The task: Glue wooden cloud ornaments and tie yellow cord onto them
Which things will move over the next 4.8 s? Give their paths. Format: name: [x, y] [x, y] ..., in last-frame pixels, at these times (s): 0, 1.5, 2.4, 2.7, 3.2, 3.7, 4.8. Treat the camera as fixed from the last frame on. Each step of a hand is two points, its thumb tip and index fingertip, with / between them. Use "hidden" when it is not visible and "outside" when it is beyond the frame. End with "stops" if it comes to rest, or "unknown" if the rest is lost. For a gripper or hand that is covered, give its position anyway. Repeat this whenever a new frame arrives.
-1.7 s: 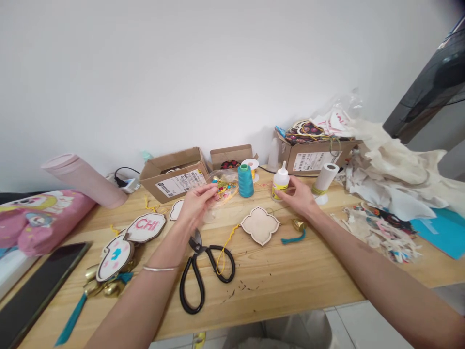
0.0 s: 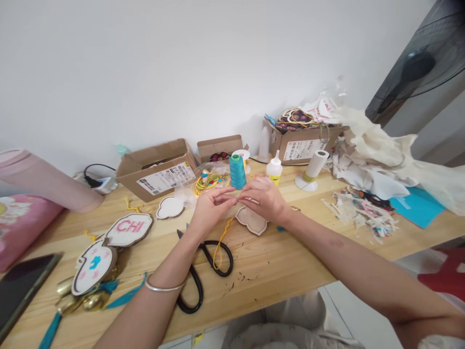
left hand: [238, 200]/[236, 189] [240, 199]/[240, 200] [238, 201]/[239, 203] [238, 202]/[238, 203] [237, 203]/[237, 208] [237, 203]/[242, 200] [239, 205]/[240, 208]

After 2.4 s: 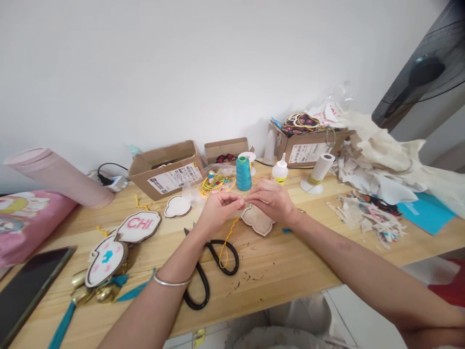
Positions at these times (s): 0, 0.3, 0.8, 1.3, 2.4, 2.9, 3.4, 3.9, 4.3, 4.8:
left hand: [245, 202]/[246, 203] [245, 203]/[244, 204] [244, 204]/[244, 208] [244, 203]/[249, 200] [246, 205]/[247, 208] [230, 200]/[228, 203] [224, 201]/[231, 199] [248, 201]/[253, 202] [246, 199]/[246, 200] [230, 188]/[231, 202]
right hand: [248, 201]/[245, 202] [247, 201]/[245, 203] [247, 204]/[247, 206] [249, 202]/[247, 203] [250, 204]/[251, 205] [258, 193]/[258, 196] [252, 200]/[253, 202] [249, 199]/[247, 201] [252, 199]/[243, 195] [287, 162]/[302, 141]

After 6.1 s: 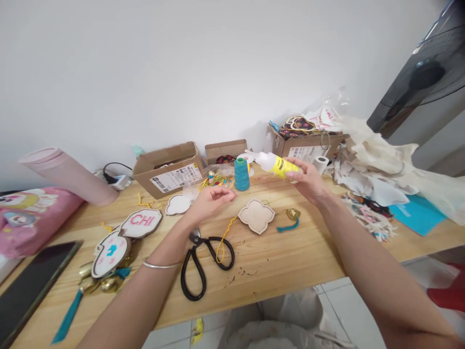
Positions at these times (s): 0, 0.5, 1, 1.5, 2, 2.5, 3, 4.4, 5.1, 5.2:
white glue bottle with yellow label: [277, 166] [295, 160] [275, 175] [268, 178] [257, 186] [254, 190] [254, 192] [280, 169] [288, 165] [288, 166]
left hand: [236, 196]/[236, 198] [233, 204]/[235, 205] [222, 172]/[224, 175] [230, 197]/[232, 201] [241, 226]/[248, 225] [242, 229]/[251, 226] [243, 229]/[248, 229] [248, 216]/[253, 215] [250, 216]/[259, 215] [249, 217]/[259, 215]
right hand: [286, 172]/[284, 159] [302, 152]/[297, 156] [272, 173]/[269, 170] [267, 171]/[265, 174] [248, 203]/[253, 182] [246, 207]/[251, 187] [245, 209]/[250, 188] [277, 169]/[282, 166] [285, 163]/[286, 162] [285, 163]/[286, 162]

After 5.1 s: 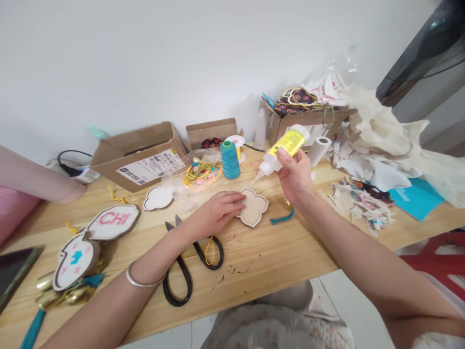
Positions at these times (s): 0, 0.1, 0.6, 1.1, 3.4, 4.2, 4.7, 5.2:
left hand: [239, 211]/[249, 209] [239, 211]/[250, 209] [237, 219]/[246, 211] [237, 223]/[246, 214] unknown

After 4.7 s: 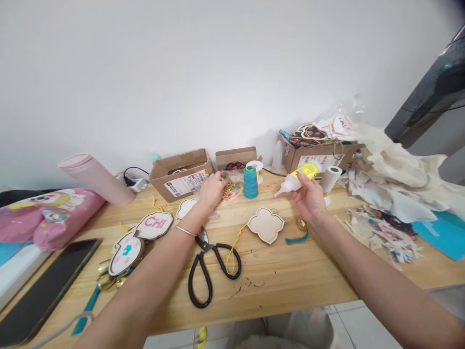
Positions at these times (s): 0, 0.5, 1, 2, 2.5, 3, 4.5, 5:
white glue bottle with yellow label: [299, 178] [300, 179] [299, 178] [298, 178] [289, 186] [282, 189] [276, 192] [301, 178]
left hand: [224, 187]/[225, 190] [228, 186]/[228, 190] [225, 181]/[227, 183] [251, 210]/[251, 215] [251, 217]/[251, 218] [257, 225]/[262, 225] [253, 220]/[254, 221] [245, 208]/[247, 212]
right hand: [298, 171]/[299, 172] [298, 172]/[299, 172] [299, 171]/[299, 173] [295, 175]/[297, 174] [286, 182]/[289, 182] [272, 191]/[281, 181] [265, 203]/[275, 180] [301, 170]/[300, 171]

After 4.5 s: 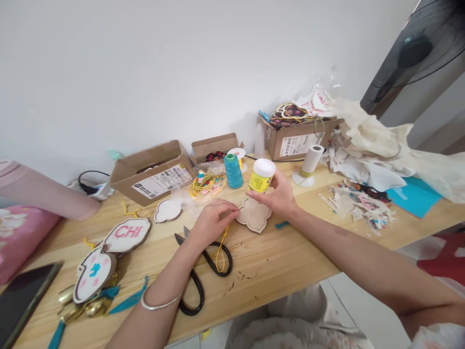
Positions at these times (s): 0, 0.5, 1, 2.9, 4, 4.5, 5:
white glue bottle with yellow label: [260, 179] [285, 161] [279, 164] hidden [262, 145] stops
wooden cloud ornament with yellow cord, bell and tassel: [254, 214] [254, 214] [254, 214] [238, 205] [222, 218] [226, 217] [232, 230]
left hand: [239, 212]/[240, 213] [229, 201]/[231, 204] [215, 190]/[215, 191] [247, 231]/[208, 188] [191, 207]/[230, 205] [184, 209]/[241, 214] [196, 222]/[248, 226]
right hand: [249, 193]/[258, 167] [284, 153]/[283, 154] [285, 148]/[274, 151] unknown

